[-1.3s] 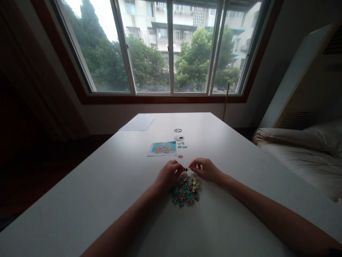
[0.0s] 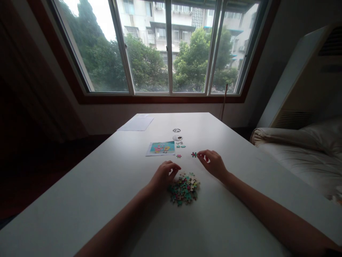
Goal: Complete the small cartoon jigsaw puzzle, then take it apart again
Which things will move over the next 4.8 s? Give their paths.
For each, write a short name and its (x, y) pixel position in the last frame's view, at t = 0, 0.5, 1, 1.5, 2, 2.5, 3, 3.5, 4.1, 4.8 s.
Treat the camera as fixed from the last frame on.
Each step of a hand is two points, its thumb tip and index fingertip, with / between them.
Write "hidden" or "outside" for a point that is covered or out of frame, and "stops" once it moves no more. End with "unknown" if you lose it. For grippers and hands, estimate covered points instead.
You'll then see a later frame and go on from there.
teal and pink jigsaw piece: (194, 155) (194, 154) (187, 157) (185, 156) stops
green jigsaw piece: hidden hidden hidden hidden hidden (178, 165) (182, 166) (192, 156) (184, 149) (178, 150)
right hand: (200, 156)/(198, 156) (199, 156)/(198, 156) (192, 157)/(190, 157) (186, 155)/(185, 156) (189, 158)/(186, 155) (183, 171)/(184, 168) (186, 169)/(186, 168) (196, 157)/(195, 158) (187, 151)/(187, 151) (180, 150)/(181, 150)

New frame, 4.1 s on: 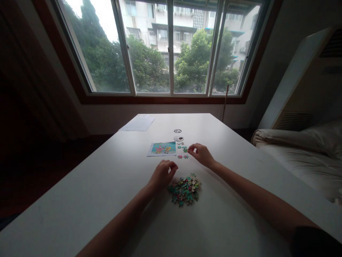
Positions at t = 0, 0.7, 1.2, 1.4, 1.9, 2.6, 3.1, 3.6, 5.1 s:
pale green jigsaw piece: (193, 175) (193, 175) (193, 175) (193, 175) (197, 174) (192, 173) (188, 172) (186, 167) (195, 157)
left hand: (176, 168)/(178, 170) (175, 168)/(177, 170) (176, 168)/(178, 171) (177, 169)/(178, 171) (178, 169)/(179, 172) (181, 171)/(182, 173) (187, 174)/(186, 175) (184, 168)/(184, 171) (177, 170)/(178, 172)
right hand: (189, 152)/(189, 152) (182, 150)/(182, 150) (193, 167)/(188, 166) (198, 176)/(191, 175) (199, 176)/(197, 172) (193, 172)/(192, 171) (189, 170)/(187, 167) (189, 171)/(191, 169) (200, 158)/(200, 158)

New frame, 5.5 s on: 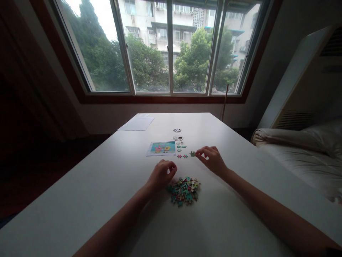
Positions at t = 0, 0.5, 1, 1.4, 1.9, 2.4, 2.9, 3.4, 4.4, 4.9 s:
pale green jigsaw piece: (192, 153) (188, 141) stops
green patterned jigsaw piece: hidden hidden hidden hidden hidden hidden (184, 169) (185, 172) (194, 159) (196, 158)
left hand: (175, 169)/(176, 171) (175, 168)/(176, 170) (176, 169)/(177, 171) (179, 172)/(180, 175) (180, 178)/(184, 178) (181, 178)/(181, 177) (183, 170)/(182, 170) (186, 172)/(185, 165) (181, 179)/(181, 176) (181, 184)/(184, 180)
right hand: (197, 155)/(197, 155) (190, 142)/(190, 142) (188, 143)/(189, 142) (190, 141)/(190, 139) (194, 168)/(192, 168) (192, 178)/(188, 178) (191, 174)/(185, 170) (189, 176)/(186, 168) (197, 166)/(196, 158) (199, 163)/(198, 156)

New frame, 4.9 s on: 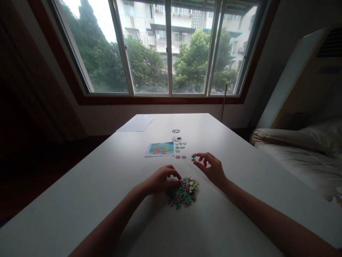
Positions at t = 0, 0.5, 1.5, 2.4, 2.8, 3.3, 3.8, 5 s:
green patterned jigsaw piece: (193, 158) (190, 158) (188, 144) stops
yellow-green jigsaw piece: hidden hidden hidden hidden hidden (178, 177) (184, 172) (190, 161)
left hand: (179, 185)/(182, 181) (179, 187)/(184, 182) (178, 180)/(179, 179) (178, 184)/(179, 183) (177, 184)/(179, 181) (180, 178)/(177, 178) (184, 173)/(182, 174) (178, 170)/(176, 170)
right hand: (196, 163)/(196, 156) (193, 161)/(192, 156) (188, 144)/(190, 142) (196, 155)/(195, 152) (194, 169)/(192, 168) (191, 175)/(189, 175) (187, 177)/(188, 176) (196, 163)/(194, 163)

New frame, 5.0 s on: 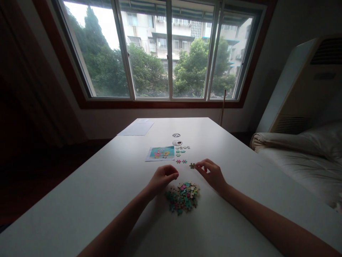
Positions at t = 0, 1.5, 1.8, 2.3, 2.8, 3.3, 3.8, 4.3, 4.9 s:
yellow-green jigsaw piece: (192, 166) (194, 147) stops
left hand: (180, 175)/(178, 175) (175, 174)/(175, 177) (175, 175)/(175, 176) (175, 175)/(175, 176) (177, 179)/(177, 180) (179, 187)/(181, 185) (182, 177)/(182, 177) (186, 180)/(186, 180) (186, 183)/(185, 182)
right hand: (197, 168)/(196, 167) (196, 148)/(197, 148) (195, 148)/(194, 147) (193, 148)/(192, 147) (195, 144)/(194, 144) (194, 169)/(192, 168) (189, 182)/(188, 180) (191, 182)/(190, 183) (191, 179)/(191, 179)

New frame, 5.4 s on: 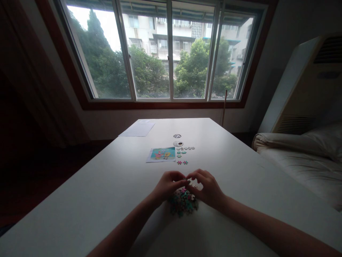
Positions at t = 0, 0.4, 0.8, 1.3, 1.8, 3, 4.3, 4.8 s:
light green jigsaw piece: (188, 181) (188, 179) (194, 166) (193, 166) (198, 152) (196, 148) stops
dark jigsaw piece: hidden hidden hidden hidden hidden hidden (185, 184) (188, 177)
left hand: (189, 182)/(187, 182) (188, 180)/(187, 183) (179, 177)/(179, 178) (176, 178)/(178, 180) (180, 187)/(183, 187) (180, 187)/(182, 187) (183, 184)/(182, 185) (186, 180)/(184, 184)
right hand: (189, 186)/(188, 180) (190, 183)/(190, 178) (198, 170)/(198, 165) (197, 170)/(197, 165) (201, 155)/(200, 153) (198, 148)/(198, 147) (192, 186)/(189, 183) (194, 180)/(194, 181)

